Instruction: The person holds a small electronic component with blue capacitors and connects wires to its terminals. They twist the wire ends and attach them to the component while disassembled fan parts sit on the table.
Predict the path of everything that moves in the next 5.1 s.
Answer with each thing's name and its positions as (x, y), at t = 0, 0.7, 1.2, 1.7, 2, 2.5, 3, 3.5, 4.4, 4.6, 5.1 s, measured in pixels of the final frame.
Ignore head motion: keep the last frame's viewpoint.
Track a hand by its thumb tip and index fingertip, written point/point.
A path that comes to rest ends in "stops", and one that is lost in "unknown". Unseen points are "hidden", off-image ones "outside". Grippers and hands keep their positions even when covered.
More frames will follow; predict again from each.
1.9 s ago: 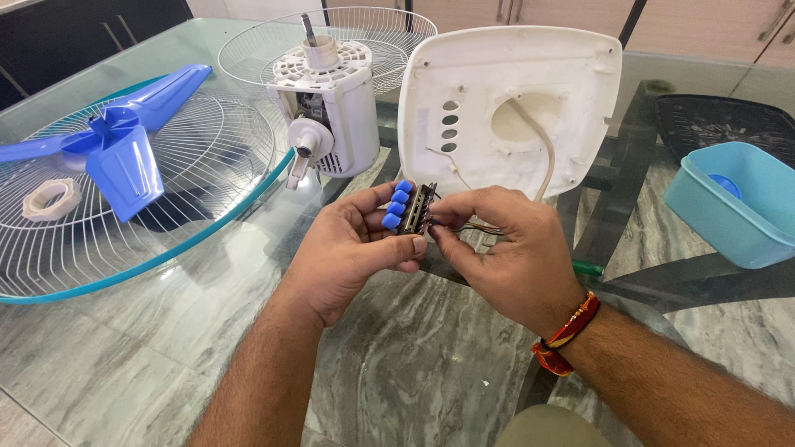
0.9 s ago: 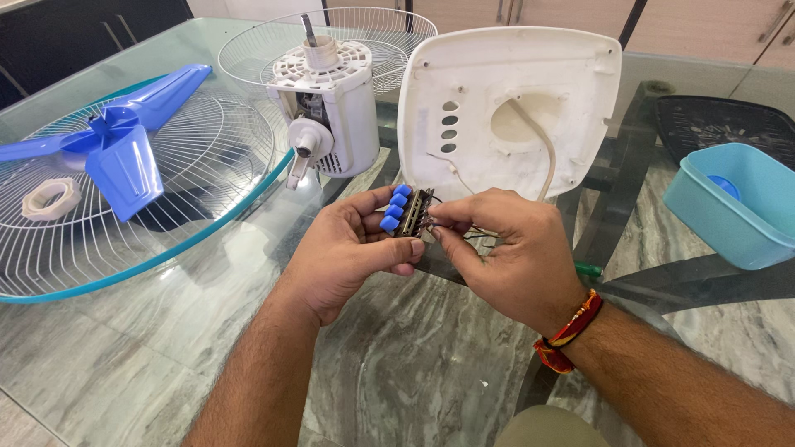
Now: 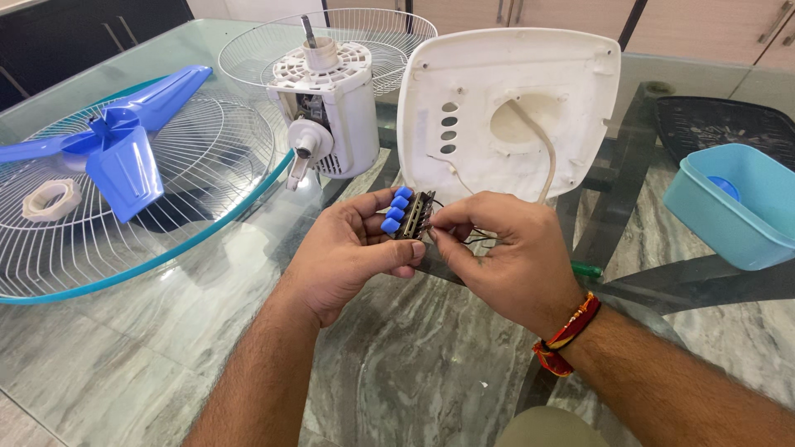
switch block with blue buttons: (407, 215) (408, 217) (409, 218) (408, 218) (410, 220) (413, 220) (409, 217) (404, 214) (368, 236) (368, 238) (377, 230)
sleeved bundle of thin colored wires: (479, 237) (481, 235) (481, 243) (485, 235) (481, 240) (480, 240) (481, 239) (487, 230) (482, 233) (467, 227) (464, 228)
left hand: (419, 249)/(417, 198) (418, 252)/(418, 200) (420, 253)/(418, 202) (417, 251)/(419, 202) (418, 252)/(421, 208) (420, 258)/(419, 200) (419, 256)/(417, 197) (413, 255)/(410, 188) (385, 282)/(367, 210) (383, 284)/(367, 208) (397, 273)/(372, 201)
right hand: (441, 237)/(438, 219) (442, 239)/(434, 204) (438, 242)/(431, 226) (439, 241)/(438, 205) (443, 239)/(441, 228) (442, 242)/(445, 230) (440, 241)/(443, 230) (442, 242)/(443, 208) (495, 211)/(494, 201) (475, 226)/(469, 210) (485, 219)/(467, 215)

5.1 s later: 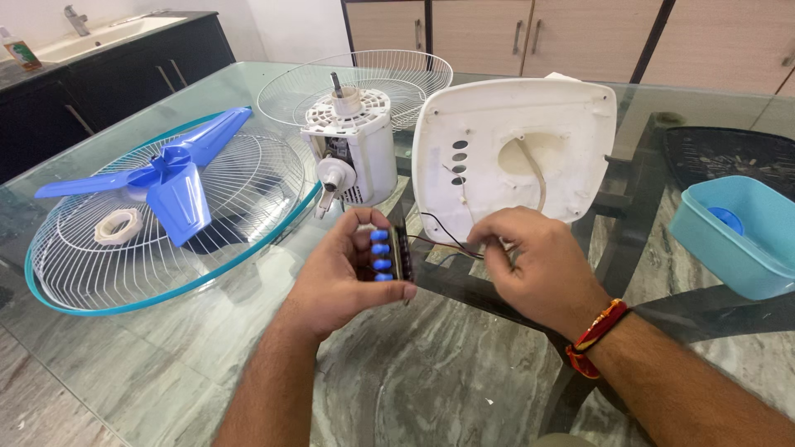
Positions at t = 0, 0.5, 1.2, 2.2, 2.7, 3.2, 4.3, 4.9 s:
switch block with blue buttons: (391, 255) (390, 265) (396, 273) (392, 254) (400, 254) stops
sleeved bundle of thin colored wires: (472, 253) (465, 250) (474, 256) (466, 257) (469, 261) (458, 267) (462, 263) (474, 262)
left hand: (410, 295)/(388, 228) (402, 307)/(389, 241) (405, 315)/(398, 250) (408, 290)/(390, 229) (415, 296)/(400, 224) (423, 296)/(407, 226) (422, 297)/(408, 226) (411, 295)/(406, 221)
right hand: (491, 245)/(475, 242) (474, 254)/(477, 250) (485, 252)/(475, 238) (472, 254)/(467, 241) (473, 241)/(460, 232) (455, 261)/(451, 255) (466, 248)/(460, 231) (455, 266)/(445, 250)

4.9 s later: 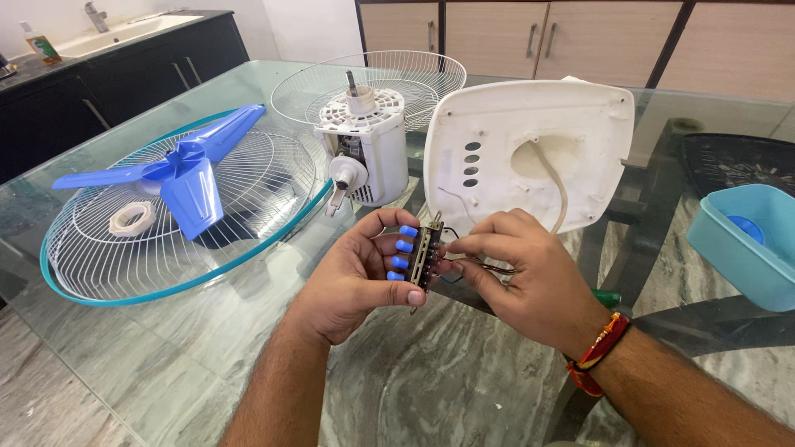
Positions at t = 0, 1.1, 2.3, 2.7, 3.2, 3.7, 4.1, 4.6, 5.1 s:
left hand: (421, 298)/(417, 223) (425, 279)/(424, 222) (433, 296)/(428, 225) stops
right hand: (465, 270)/(456, 253) (476, 248)/(464, 238) (468, 265)/(457, 251) stops

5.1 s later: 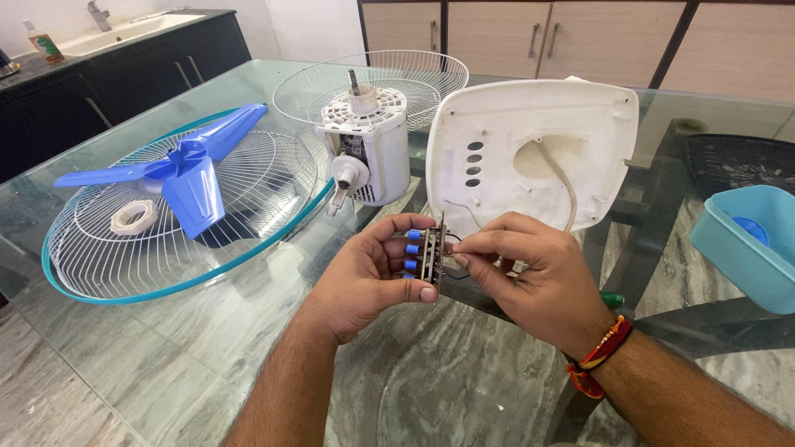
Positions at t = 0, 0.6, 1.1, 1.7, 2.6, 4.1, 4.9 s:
switch block with blue buttons: (425, 256) (429, 258) (429, 259) (414, 271) hidden hidden (415, 267)
left hand: (434, 294)/(431, 226) (441, 298)/(441, 230) (442, 301)/(442, 229) (433, 284)/(417, 239) (439, 245)/(441, 249) (442, 255)/(438, 265) (430, 294)/(397, 243)

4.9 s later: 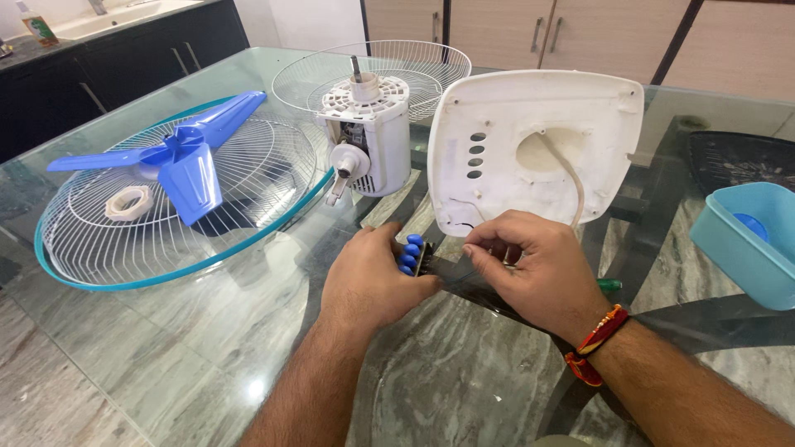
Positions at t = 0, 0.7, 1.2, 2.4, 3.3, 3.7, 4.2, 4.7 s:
switch block with blue buttons: (416, 257) (440, 239) (439, 240) (437, 240) (433, 249) stops
left hand: (431, 284)/(399, 233) (452, 265)/(431, 206) (453, 261)/(440, 214) (453, 267)/(440, 213) (433, 252)/(443, 221) (441, 251)/(445, 232) stops

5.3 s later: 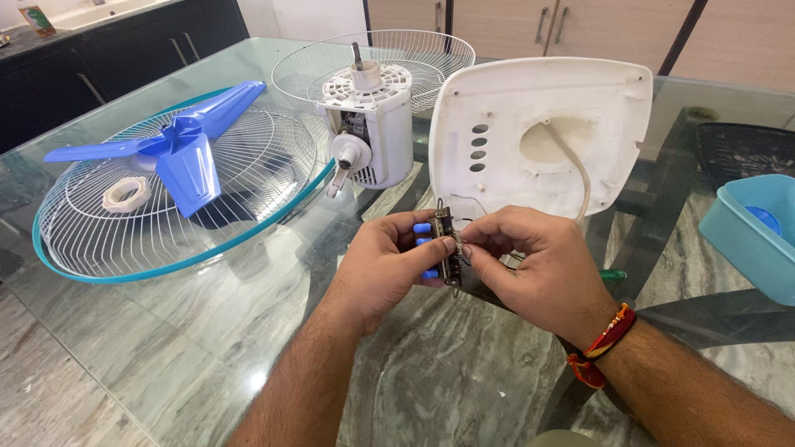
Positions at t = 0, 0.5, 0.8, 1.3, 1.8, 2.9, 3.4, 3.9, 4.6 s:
left hand: (448, 242)/(445, 221) (455, 250)/(452, 225) (452, 252)/(450, 218) (449, 248)/(447, 220) (451, 245)/(449, 219) (451, 243)/(459, 234) (451, 248)/(456, 233) stops

